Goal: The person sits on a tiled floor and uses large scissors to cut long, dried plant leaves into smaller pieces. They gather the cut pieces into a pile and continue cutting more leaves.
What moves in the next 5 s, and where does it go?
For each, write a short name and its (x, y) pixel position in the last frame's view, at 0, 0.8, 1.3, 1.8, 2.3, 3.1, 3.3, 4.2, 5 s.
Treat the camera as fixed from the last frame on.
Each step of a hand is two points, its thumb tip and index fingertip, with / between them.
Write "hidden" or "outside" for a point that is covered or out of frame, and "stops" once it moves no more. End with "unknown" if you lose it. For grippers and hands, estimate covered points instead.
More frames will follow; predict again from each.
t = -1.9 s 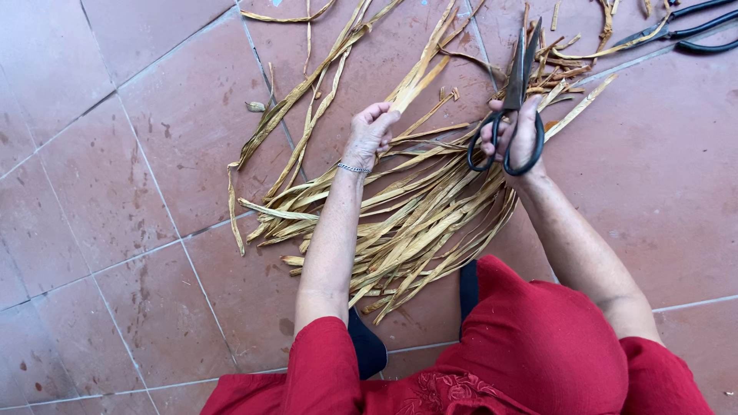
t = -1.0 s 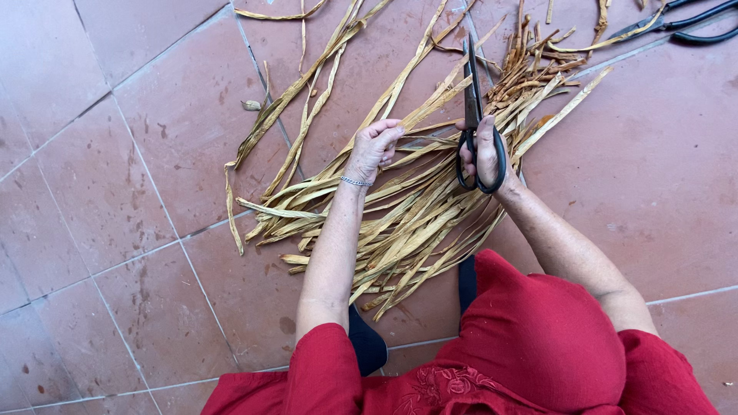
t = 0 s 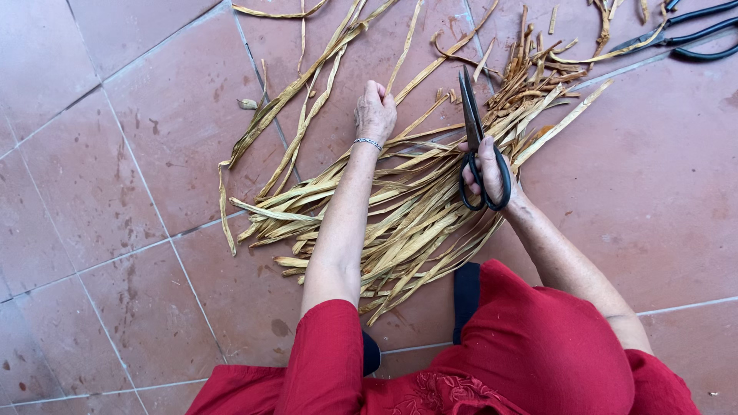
large black scissors: (476, 144) (495, 123) (475, 106) (496, 105) (499, 99) (518, 116) (450, 143) (462, 173) (481, 128)
pair of pale dried leaf strips: (390, 97) (389, 96) (395, 106) (406, 112) (415, 116) (407, 125) (387, 139) hidden hidden
long wavy dried leaf strips: (302, 124) (302, 124) (302, 124) (302, 124) (302, 124) (302, 124) (302, 124) (304, 105) (411, 102)
left hand: (389, 94)/(381, 91) (392, 105)/(391, 102) (398, 112)/(400, 117) (404, 115)/(409, 108) (409, 124)/(414, 122) (401, 146)/(384, 121) (370, 160)/(355, 144) (323, 109)/(311, 95) (427, 109)/(417, 97)
right hand: (489, 136)/(461, 149) (517, 119)/(477, 126) (495, 90)/(460, 114) (518, 94)/(477, 112) (533, 96)/(483, 106) (525, 133)/(503, 110) (462, 134)/(441, 149) (471, 154)/(448, 182) (492, 122)/(468, 131)

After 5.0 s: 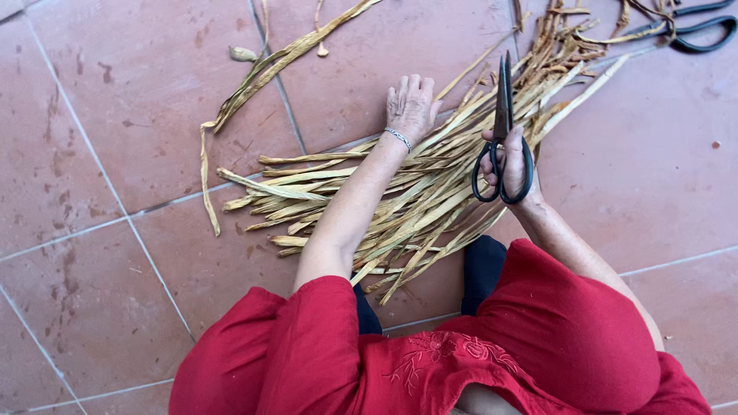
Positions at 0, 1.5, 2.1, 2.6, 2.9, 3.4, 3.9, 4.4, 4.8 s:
large black scissors: (503, 133) (474, 122) (500, 140) (483, 146) (473, 131) (496, 125) (493, 129) (473, 119) (490, 109)
long wavy dried leaf strips: (436, 101) (427, 111) (452, 115) (439, 94) (447, 101) hidden hidden hidden hidden
brownish dried leaf strip: (277, 62) (277, 62) (277, 62) (277, 62) (277, 62) (277, 62) (309, 57) (431, 83) (430, 104)
left hand: (437, 107)/(429, 93) (413, 115)/(412, 117) (446, 125)/(440, 123) (429, 95)/(430, 96) (434, 102)/(435, 108) (414, 88)/(413, 86) (335, 33)/(334, 33) (434, 80)/(434, 83) (435, 103)/(434, 101)
right hand: (520, 128)/(485, 134) (481, 118)/(458, 123) (515, 132)/(481, 145) (491, 150)/(471, 147) (476, 135)/(462, 133) (507, 124)/(478, 127) (502, 128)/(478, 129) (483, 119)/(458, 116) (502, 108)/(473, 115)

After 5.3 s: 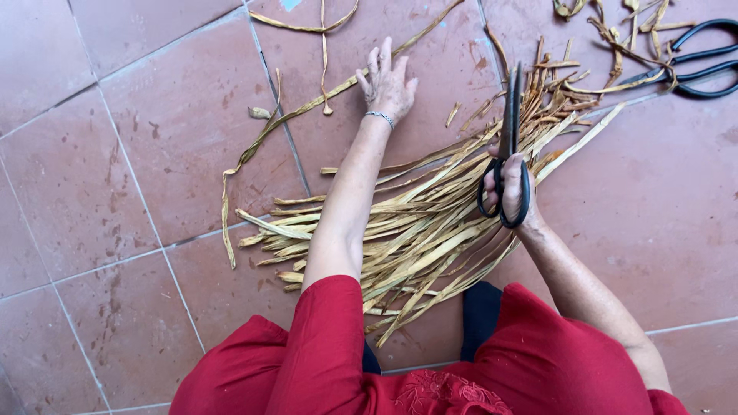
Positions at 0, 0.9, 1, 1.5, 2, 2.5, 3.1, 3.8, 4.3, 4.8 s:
large black scissors: (507, 152) (488, 162) (489, 165) (504, 166) (505, 162) (479, 170) (505, 173) (473, 199) (477, 189) (462, 192)
long greenish dried leaf strip: (334, 92) (393, 175) (388, 167) (388, 167) (388, 167) (388, 167) hidden hidden hidden hidden
thin dried strip with knobbed end: (324, 58) (324, 58) (324, 58) (324, 58) (397, 72) (420, 69) hidden hidden hidden hidden
curved dried leaf strip: (309, 29) (309, 29) (309, 29) (309, 29) (309, 29) (353, 75) (399, 154) (374, 177) (371, 157) hidden
thin crooked dried leaf strip: (227, 174) (227, 174) (227, 174) (227, 174) (227, 174) (227, 174) (227, 174) (227, 174) (227, 174) (401, 163)
left hand: (412, 85)/(404, 61) (440, 157)/(448, 150) (443, 159)/(450, 152) (361, 115)/(346, 93) (387, 97)/(391, 63) (406, 87)/(406, 82) (395, 161)/(404, 133) (350, 212)/(352, 211) (273, 150)/(267, 136) (415, 154)/(422, 149)
right hand: (519, 155)/(492, 153) (499, 161)/(474, 164) (498, 164)/(473, 166) (516, 164)/(490, 167) (514, 162)/(491, 161) (482, 169)/(468, 186) (508, 173)/(491, 171) (483, 186)/(461, 199) (486, 190)/(469, 186) (473, 197)/(453, 184)

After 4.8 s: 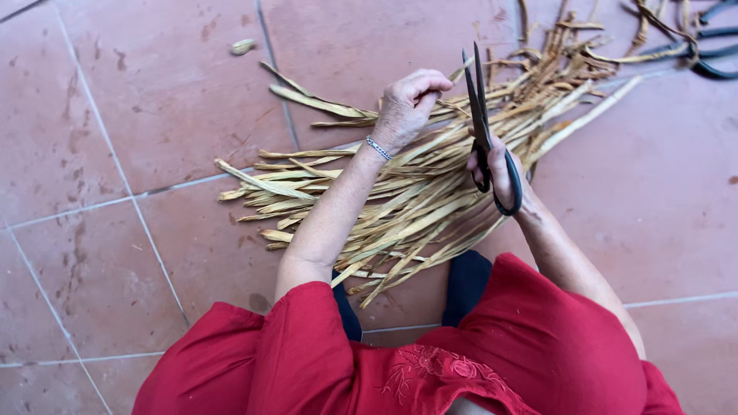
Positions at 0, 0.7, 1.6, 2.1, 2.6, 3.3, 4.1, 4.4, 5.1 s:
large black scissors: (484, 138) (630, 158) (619, 153) (591, 154) (508, 149) (571, 116) (538, 113) (553, 117) (437, 132)
bundle of long dried leaves: (421, 179) (421, 179) (404, 171) (316, 99) (309, 117) (306, 128) (292, 152) (308, 130) (308, 130)
left hand: (437, 91)/(446, 86) (442, 164)/(417, 100) (427, 171)/(418, 152) (314, 57)/(299, 11) unknown
right hand: (499, 144)/(472, 129) (630, 145)/(616, 146) (624, 148)/(605, 142) (596, 149)/(575, 146) (503, 148)/(495, 158) (577, 110)/(557, 127) (521, 108)/(519, 88) (537, 105)/(521, 92) (438, 141)/(427, 127)

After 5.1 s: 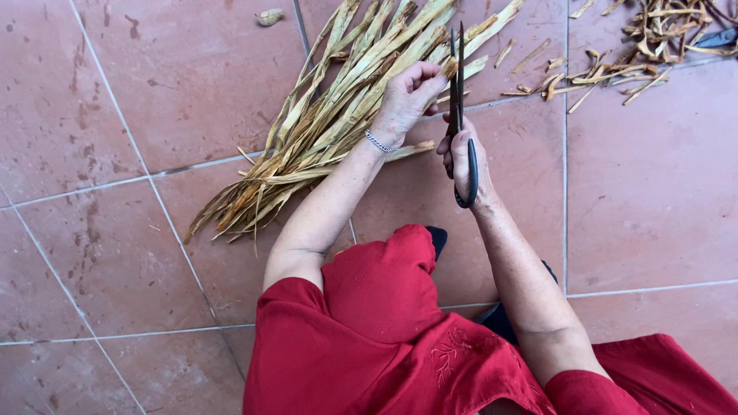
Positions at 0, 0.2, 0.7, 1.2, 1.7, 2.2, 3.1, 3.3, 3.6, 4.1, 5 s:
large black scissors: (459, 121) (459, 125) (466, 130) (507, 124) (454, 132) (457, 130) (492, 125) (454, 132) (445, 137) (450, 137) (453, 131)
handful of brown-tipped dried leaves: (432, 78) (437, 78) (438, 79) (408, 133) (417, 87) (417, 85) (390, 83) (387, 77) (398, 75) (415, 90) (408, 76)
left hand: (440, 77)/(443, 75) (445, 77)/(447, 79) (446, 85)/(444, 88) (409, 137)/(408, 128) (435, 87)/(433, 80) (427, 86)/(428, 83) (403, 105)/(397, 92) (404, 93)/(404, 72) (414, 87)/(414, 75) (427, 99)/(429, 97) (425, 84)/(425, 82)
right hand: (461, 129)/(448, 116) (462, 133)/(452, 117) (468, 133)/(456, 132) (517, 122)/(492, 117) (456, 140)/(450, 121) (456, 136)/(449, 132) (493, 130)/(474, 119) (458, 142)/(448, 121) (446, 147)/(441, 124) (448, 144)/(442, 133) (457, 139)/(449, 125)

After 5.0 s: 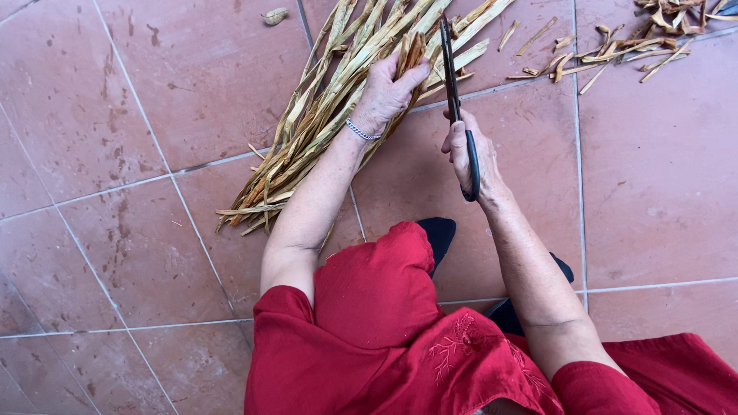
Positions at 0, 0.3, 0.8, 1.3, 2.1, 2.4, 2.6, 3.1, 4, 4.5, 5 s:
large black scissors: (455, 115) (453, 117) (476, 114) (473, 107) (465, 110) (477, 108) (502, 102) (493, 105) (465, 107) (517, 102) (479, 105)
handful of brown-tipped dried leaves: (408, 62) (418, 66) (392, 57) (414, 18) (425, 51) (413, 50) (352, 36) (435, 47) (434, 50) (451, 51) (437, 38)
left hand: (425, 69)/(426, 67) (434, 74)/(435, 69) (406, 52)/(407, 54) (427, 24)/(419, 24) (446, 54)/(444, 52) (430, 48)/(428, 52) (383, 20)/(379, 21) (450, 59)/(446, 44) (452, 56)/(448, 52) (455, 72)/(442, 43) (453, 46)/(450, 36)
right hand: (458, 123)/(453, 110) (452, 124)/(447, 111) (477, 116)/(460, 112) (472, 109)/(461, 107) (462, 114)/(455, 108) (476, 111)/(462, 113) (506, 101)/(484, 101) (496, 108)/(479, 101) (464, 111)/(457, 105) (522, 103)/(499, 100) (480, 112)/(472, 98)

